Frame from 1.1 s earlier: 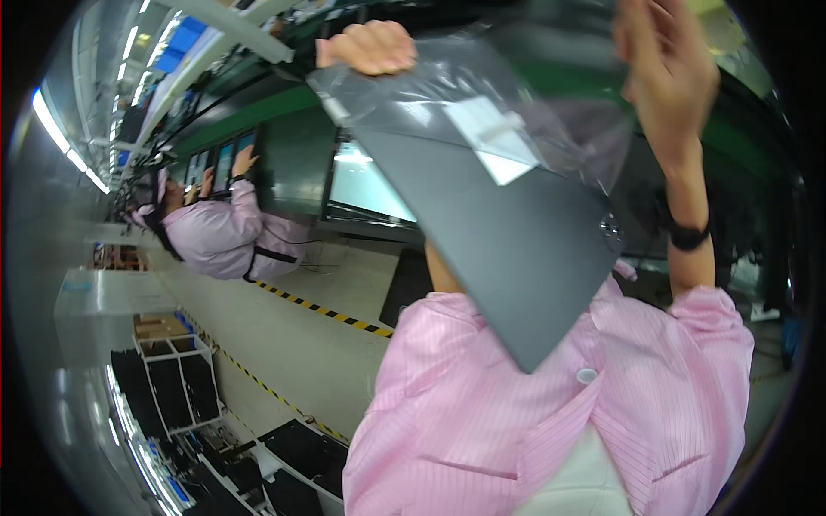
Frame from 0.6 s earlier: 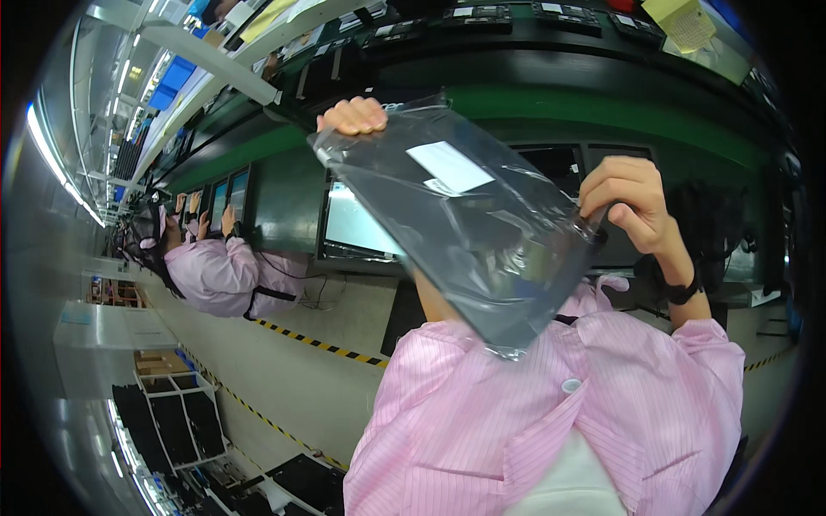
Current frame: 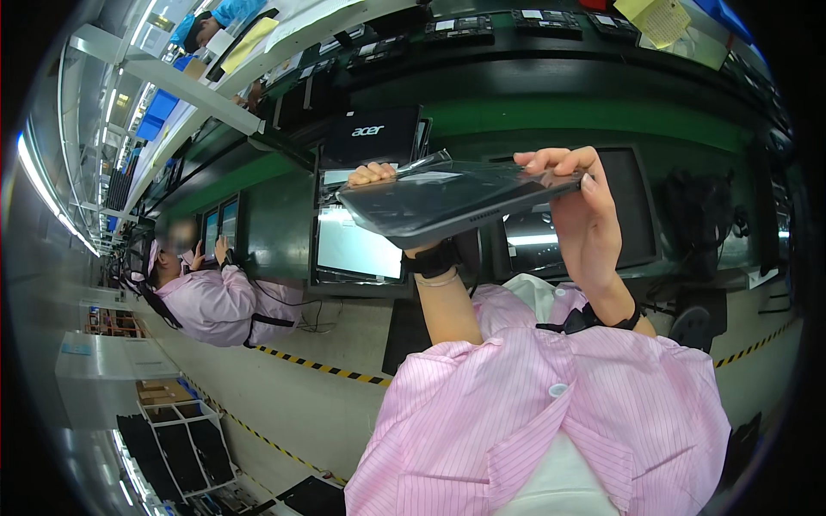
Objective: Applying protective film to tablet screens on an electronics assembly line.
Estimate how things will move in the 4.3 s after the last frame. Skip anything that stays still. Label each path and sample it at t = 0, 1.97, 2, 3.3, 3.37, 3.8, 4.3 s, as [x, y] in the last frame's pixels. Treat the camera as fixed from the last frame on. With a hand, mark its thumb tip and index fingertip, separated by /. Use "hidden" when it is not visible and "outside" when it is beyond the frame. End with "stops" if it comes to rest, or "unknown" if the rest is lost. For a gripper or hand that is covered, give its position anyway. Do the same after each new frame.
gray tablet with clear protective film: [458, 200] [481, 137] [488, 126] [606, 200] [605, 196] [610, 198] [610, 172]
gray tablet with clear protective film: [533, 239] [533, 239] [533, 239] [533, 239] [533, 239] [534, 237] [528, 199]
black two-slot foam tray: [581, 217] [581, 217] [581, 217] [581, 217] [581, 217] [573, 213] [572, 177]
left hand: [358, 179]/[372, 179] [404, 178]/[415, 164] [404, 182]/[414, 168] [460, 216]/[464, 209] [461, 217]/[465, 211] [462, 218]/[469, 213] [452, 225]/[455, 216]
right hand: [584, 181]/[561, 166] [550, 142]/[532, 126] [563, 132]/[543, 120] [624, 166]/[632, 149] [622, 179]/[629, 164] [574, 269]/[573, 247] [564, 246]/[562, 218]

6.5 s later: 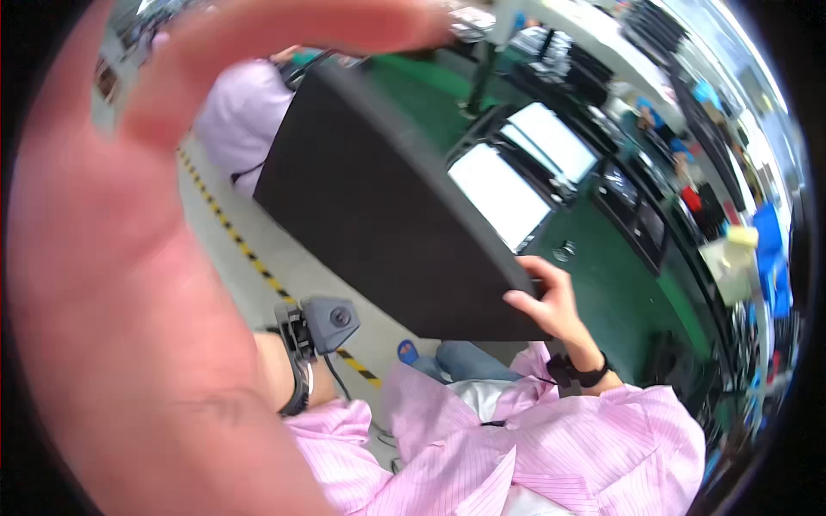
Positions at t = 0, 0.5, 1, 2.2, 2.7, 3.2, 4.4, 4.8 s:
black two-slot foam tray: [394, 213] [627, 286] [613, 299] stops
gray tablet with clear protective film: [532, 160] [532, 160] [532, 160] [635, 227] [638, 250] [687, 264] [686, 272] [689, 278]
gray tablet with clear protective film: [555, 142] [555, 142] [555, 142] [656, 286] [635, 321] hidden [699, 291] hidden
right hand: [497, 296]/[502, 266] [625, 368]/[638, 362] [610, 189]/[613, 182] [670, 308]/[660, 311] [648, 344]/[647, 350] [690, 275]/[685, 267] [694, 281]/[690, 274] [702, 287]/[701, 277]

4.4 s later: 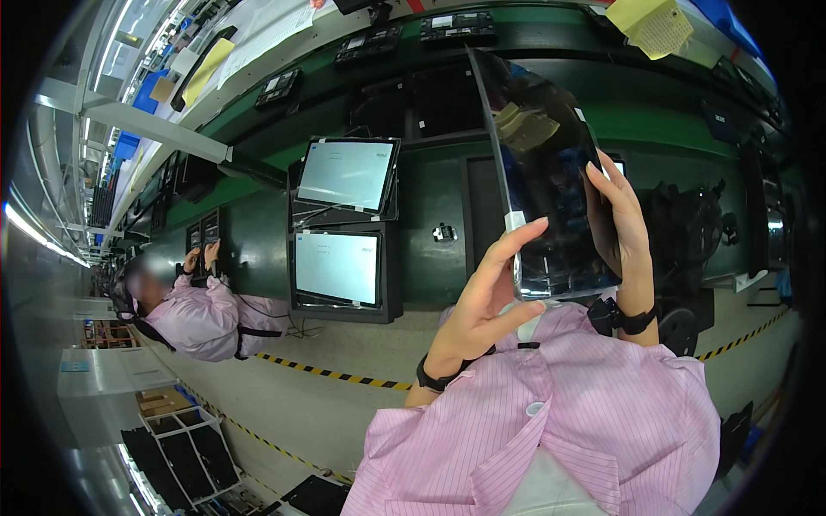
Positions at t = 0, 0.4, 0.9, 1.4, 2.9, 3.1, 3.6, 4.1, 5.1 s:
gray tablet with clear protective film: [551, 187] [556, 203] [563, 200] [563, 195] [647, 249] [644, 245] [656, 254] [666, 242] [565, 226]
left hand: [544, 317]/[534, 226] [538, 345]/[518, 246] [509, 347]/[490, 241] [471, 286]/[469, 203] [449, 225]/[475, 254] [460, 180]/[480, 219] [444, 282]/[472, 300] [419, 268]/[450, 290] [507, 134]/[507, 122]
right hand: [593, 168]/[589, 147] [606, 177]/[604, 147] [629, 188]/[635, 144] [623, 196]/[634, 145] [613, 130]/[616, 199] [609, 103]/[615, 164] [625, 106]/[627, 184] [617, 107]/[616, 192] [443, 275]/[513, 289]

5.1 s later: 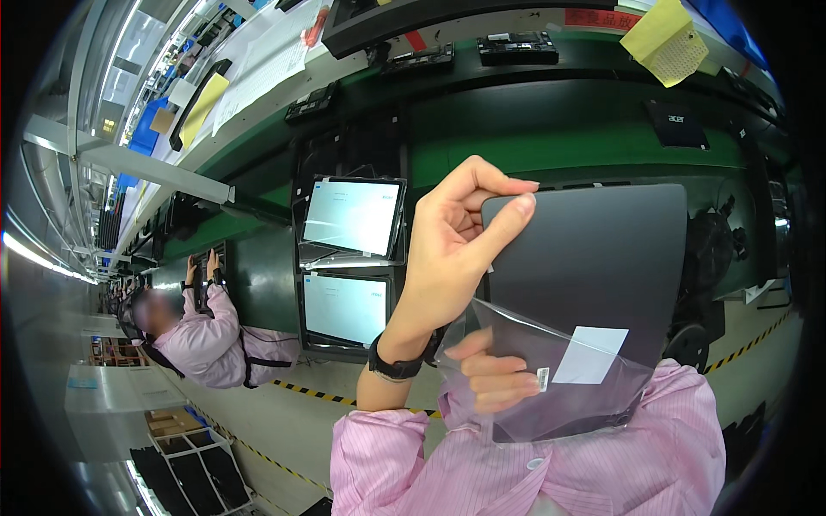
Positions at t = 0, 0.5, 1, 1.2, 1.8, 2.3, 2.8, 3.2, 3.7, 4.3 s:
gray tablet with clear protective film: [581, 310] [583, 319] [585, 326] [578, 331] [631, 332] [687, 315] [671, 333] [653, 342] [648, 343] [651, 356]
left hand: [524, 209]/[525, 192] [532, 239]/[539, 194] [539, 250]/[544, 200] [543, 270]/[548, 205] [535, 148]/[530, 187] [597, 200]/[593, 230] [638, 440]/[684, 385] [681, 432]/[718, 395] [673, 435]/[694, 423] [587, 325]/[575, 274]
right hand: [454, 346]/[524, 362] [458, 346]/[527, 368] [463, 351]/[531, 368] [465, 357]/[534, 370] [533, 310]/[581, 341] [694, 200]/[679, 263] [694, 180]/[671, 245] [672, 210]/[649, 276] [665, 225]/[643, 287] [681, 228]/[656, 296]

